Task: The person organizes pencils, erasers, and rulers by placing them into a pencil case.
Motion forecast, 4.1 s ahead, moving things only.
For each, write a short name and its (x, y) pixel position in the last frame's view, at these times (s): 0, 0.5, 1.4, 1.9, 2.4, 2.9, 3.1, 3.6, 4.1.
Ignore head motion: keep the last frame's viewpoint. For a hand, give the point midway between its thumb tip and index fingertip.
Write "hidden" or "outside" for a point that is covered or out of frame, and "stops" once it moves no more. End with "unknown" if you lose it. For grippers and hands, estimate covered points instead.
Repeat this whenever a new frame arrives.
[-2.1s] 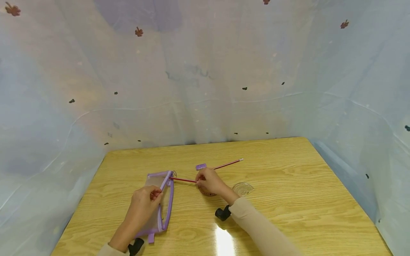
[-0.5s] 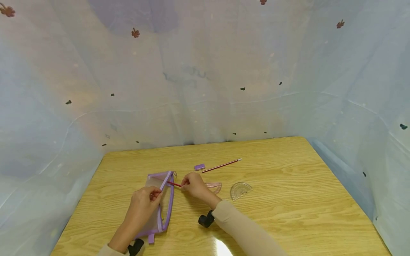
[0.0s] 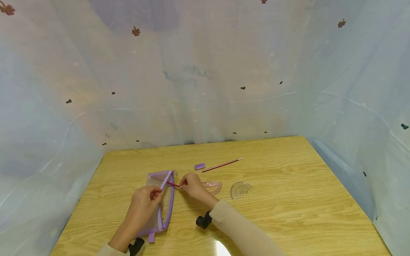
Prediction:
red striped pencil: (167, 182) (167, 183) (165, 186) (164, 189) (163, 191) (162, 196) stops
right hand: (177, 188) (174, 190) (170, 194) (167, 197) (165, 199) (162, 201) (163, 200) (165, 203) (167, 209)

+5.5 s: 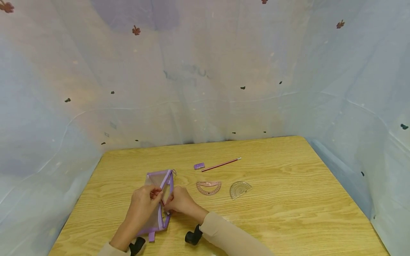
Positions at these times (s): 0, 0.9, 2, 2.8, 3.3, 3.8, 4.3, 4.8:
right hand: (163, 211) (160, 210) (173, 195) (185, 184) (193, 177) (201, 172) (212, 167) (222, 160)

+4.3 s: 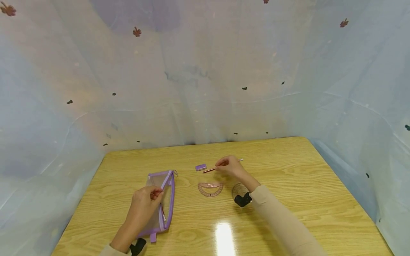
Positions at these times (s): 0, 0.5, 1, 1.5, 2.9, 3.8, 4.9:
right hand: (213, 168) (223, 161) (229, 159) (232, 158) (235, 161) stops

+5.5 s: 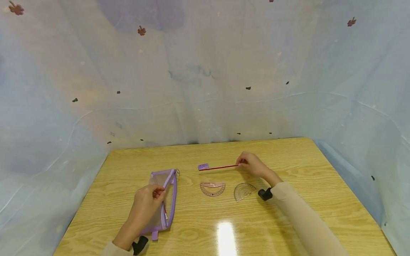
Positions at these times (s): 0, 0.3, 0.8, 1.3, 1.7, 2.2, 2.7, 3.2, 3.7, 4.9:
red striped pencil: (221, 167) (217, 170) (211, 173) (206, 175) (202, 176) (197, 177) (193, 178) (186, 178) (179, 178) (172, 180)
right hand: (235, 165) (232, 167) (226, 170) (220, 172) (218, 173) (212, 175) (207, 177) (201, 179) (193, 180) (185, 182)

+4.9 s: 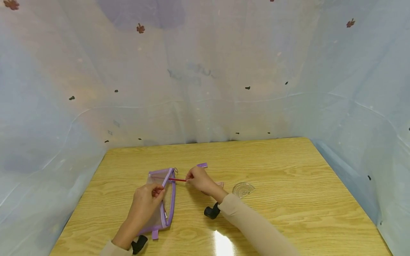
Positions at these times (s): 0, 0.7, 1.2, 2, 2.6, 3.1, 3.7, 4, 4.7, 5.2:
red striped pencil: (171, 179) (169, 181) (166, 183) (164, 188) (164, 194) (162, 196) stops
right hand: (184, 182) (178, 187) (173, 191) (167, 197) (163, 200) (164, 202) (168, 198) (171, 196) (184, 190) (192, 187)

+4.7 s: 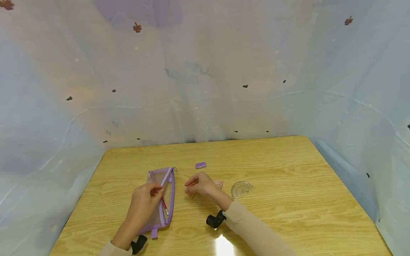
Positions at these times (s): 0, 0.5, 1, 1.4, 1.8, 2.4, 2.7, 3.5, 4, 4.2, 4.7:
right hand: (183, 190) (191, 186) (198, 185) (203, 184) (207, 185) (209, 185) (210, 186) (211, 188) stops

